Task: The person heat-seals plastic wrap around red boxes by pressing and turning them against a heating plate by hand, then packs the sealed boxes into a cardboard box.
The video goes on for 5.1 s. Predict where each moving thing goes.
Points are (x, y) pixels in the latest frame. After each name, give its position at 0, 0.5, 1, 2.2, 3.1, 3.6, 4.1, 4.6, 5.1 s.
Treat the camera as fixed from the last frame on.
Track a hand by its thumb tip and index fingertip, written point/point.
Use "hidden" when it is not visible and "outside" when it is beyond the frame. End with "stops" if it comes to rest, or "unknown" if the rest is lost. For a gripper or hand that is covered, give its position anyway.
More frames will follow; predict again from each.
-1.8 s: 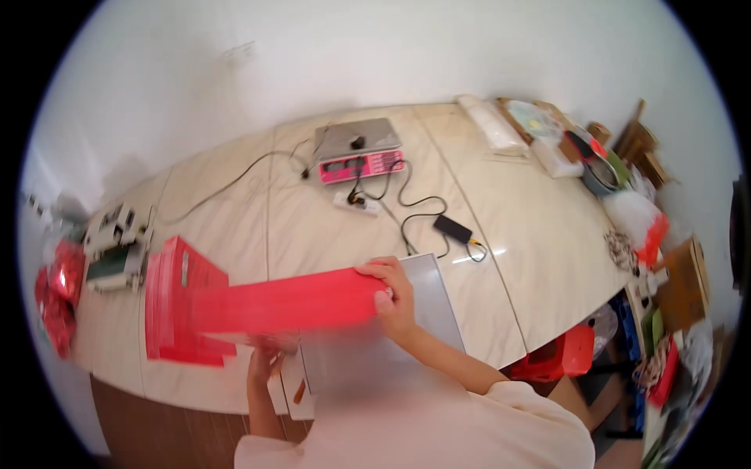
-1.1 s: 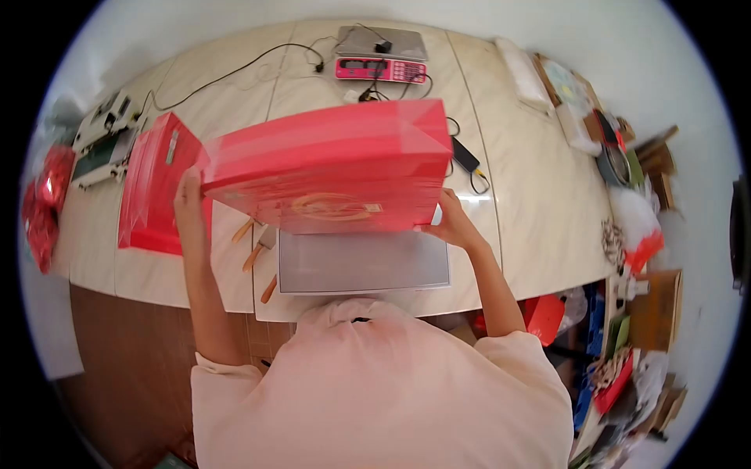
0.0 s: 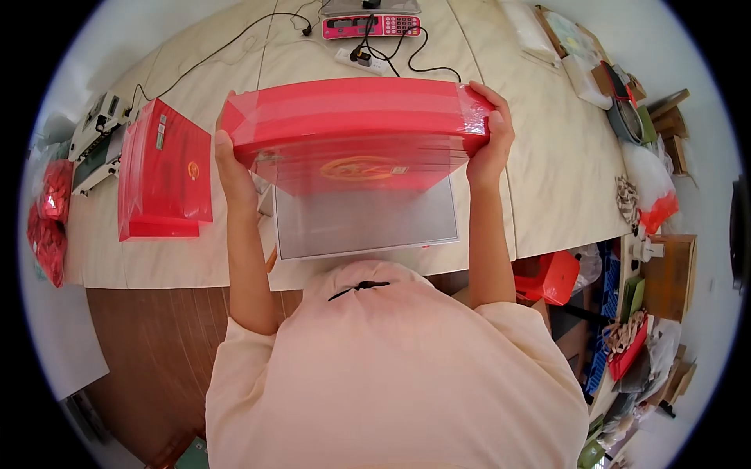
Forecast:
red gift box in plastic wrap: (356, 138) (360, 141) (355, 139) (405, 121) (273, 141) (348, 126) (335, 136) (254, 184) (321, 141)
left hand: (216, 128)/(236, 101) (213, 134)/(232, 110) (215, 135)/(231, 106) (266, 129)/(289, 100) (155, 194)/(175, 158) (204, 159)/(225, 125) (199, 180)/(223, 151) (206, 225)/(219, 215) (181, 162)/(184, 141)
right hand: (495, 113)/(473, 86) (497, 114)/(475, 87) (497, 117)/(474, 89) (567, 91)/(535, 69) (404, 106)/(384, 86) (500, 113)/(464, 90) (480, 127)/(458, 94) (306, 158)/(300, 116) (419, 184)/(419, 145)

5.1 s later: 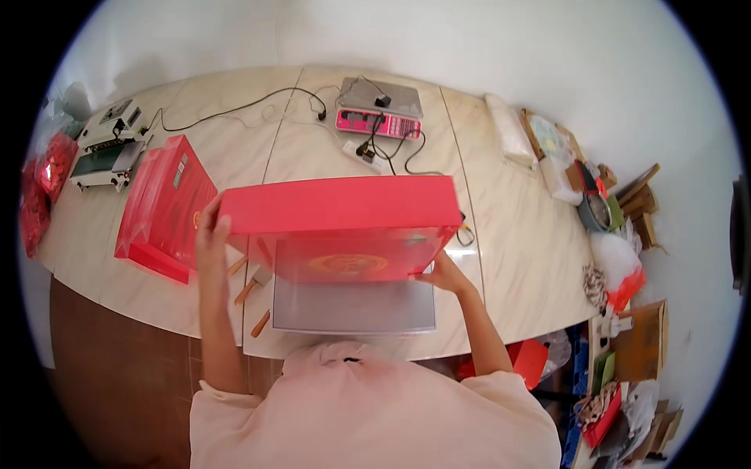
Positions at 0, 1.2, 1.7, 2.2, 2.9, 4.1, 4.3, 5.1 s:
red gift box in plastic wrap: (340, 230) (380, 246) (377, 245) (377, 243) (380, 220) (395, 237) (380, 241) (297, 257)
left hand: (224, 214)/(225, 194) (276, 213)/(271, 180) (276, 214)/(271, 179) (267, 215)/(272, 187) (280, 227)/(286, 191) (295, 217)/(297, 183) (265, 221)/(280, 186) (235, 306)/(239, 295)
right hand: (410, 277)/(414, 244) (474, 227)/(465, 206) (474, 229)/(465, 202) (478, 225)/(467, 201) (503, 215)/(492, 188) (499, 238)/(487, 209) (502, 236)/(489, 211) (330, 244)/(304, 183)

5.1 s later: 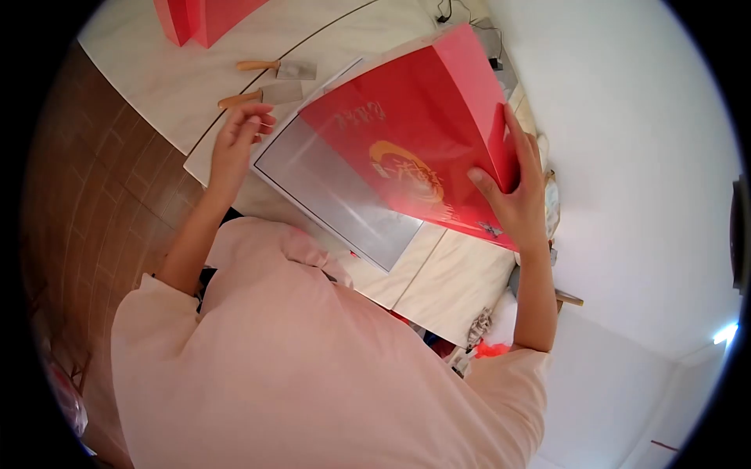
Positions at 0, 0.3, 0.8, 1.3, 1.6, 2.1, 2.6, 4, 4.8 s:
red gift box in plastic wrap: (417, 147) (472, 169) (460, 248) (456, 240) (474, 195) (446, 169) (488, 205) (495, 205) (501, 200)
left hand: (244, 116)/(259, 107) (306, 120)/(321, 111) (488, 245)/(488, 209) (458, 143)/(453, 155) (439, 159)/(446, 110) (377, 150)/(387, 126) (525, 118)/(519, 66) (498, 100)/(497, 65) (509, 148)/(503, 117)
right hand: (471, 177)/(516, 112) (575, 213)/(568, 190) (453, 288)/(441, 279) (480, 286)/(464, 273) (462, 255)/(484, 239) (446, 236)/(452, 228) (551, 281)/(554, 248) (529, 257)/(536, 233) (540, 275)/(535, 249)

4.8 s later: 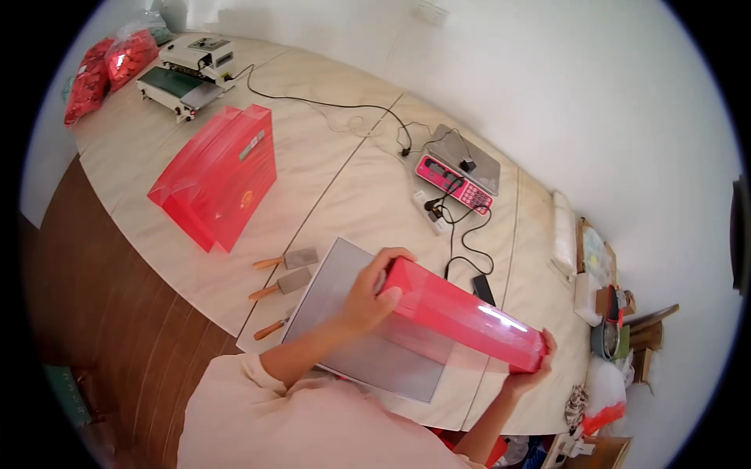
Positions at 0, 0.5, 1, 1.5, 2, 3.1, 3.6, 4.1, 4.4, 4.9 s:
red gift box in plastic wrap: (458, 319) (390, 294) (440, 313) (414, 298) (401, 283) (404, 335) (451, 417) (452, 414) (455, 398) (462, 381)
left hand: (404, 291)/(409, 259) (277, 236)/(299, 213) (353, 261)/(368, 235) (339, 308)/(344, 277) (306, 217)/(317, 224) (336, 282)/(341, 289) (413, 356)/(423, 343) (499, 353)/(499, 343) (501, 330)/(500, 323) (454, 287)/(466, 291)
right hand: (553, 356)/(544, 332) (486, 335)/(479, 303) (532, 360)/(515, 328) (440, 352)/(445, 343) (492, 277)/(475, 274) (487, 349)/(471, 340) (407, 464)/(422, 455) (388, 453)/(393, 450) (393, 441)/(400, 438) (408, 427)/(430, 426)

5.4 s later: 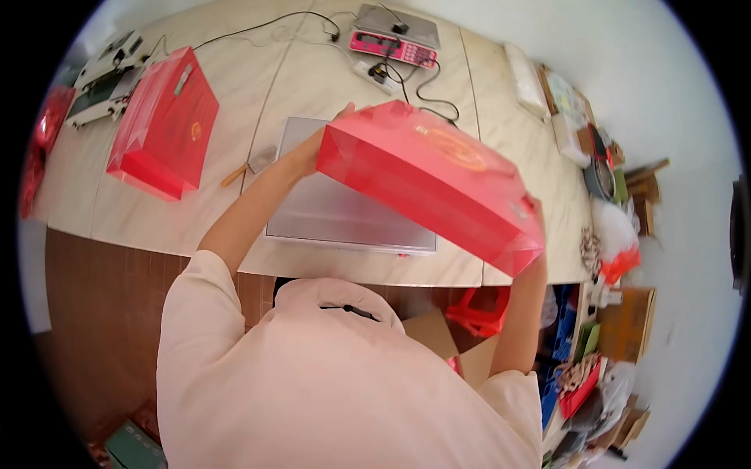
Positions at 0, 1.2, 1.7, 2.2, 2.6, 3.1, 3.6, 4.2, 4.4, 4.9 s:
red gift box in plastic wrap: (434, 178) (357, 187) (358, 211) (364, 172) (357, 215) (351, 226) (354, 226) (364, 175) (367, 186) (384, 183)
left hand: (355, 103)/(378, 112) (292, 193)/(285, 173) (292, 222)/(282, 199) (301, 176)/(293, 158) (281, 225)/(280, 209) (278, 234)/(274, 217) (271, 215)/(275, 201) (293, 163)/(297, 156) (293, 177)/(295, 167) (311, 183)/(311, 172)
right hand: (529, 194)/(511, 188) (423, 201)/(425, 184) unknown

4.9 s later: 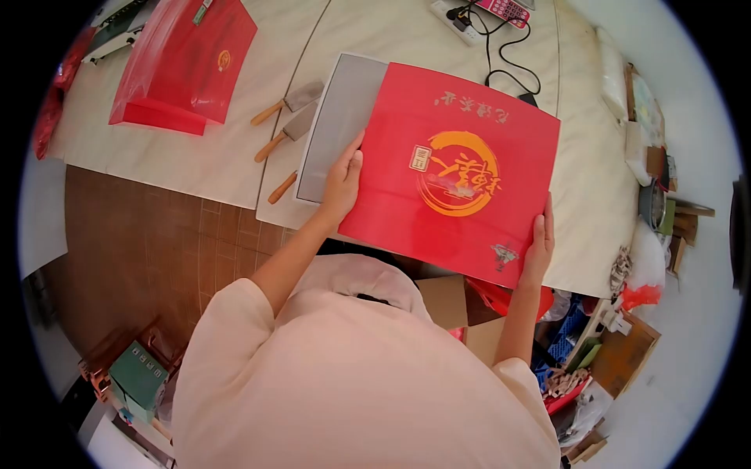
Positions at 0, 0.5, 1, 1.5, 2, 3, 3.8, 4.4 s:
red gift box in plastic wrap: (453, 172) (380, 151) (436, 146) (448, 113) (426, 158) (485, 112) (420, 183) (423, 200)
left hand: (361, 151)/(362, 133) (280, 139)/(285, 125) (363, 119)/(351, 99) (375, 93)/(356, 64) (355, 144)/(341, 114) (264, 92)/(318, 64) (297, 171)/(311, 161) (329, 212)/(324, 190)
right hand: (541, 213)/(544, 193) (465, 183)/(469, 164) (505, 180)/(505, 170) (524, 149)/(526, 136) (504, 189)/(506, 176) (579, 226)/(572, 195) (508, 235)/(493, 217) (482, 251)/(480, 250)

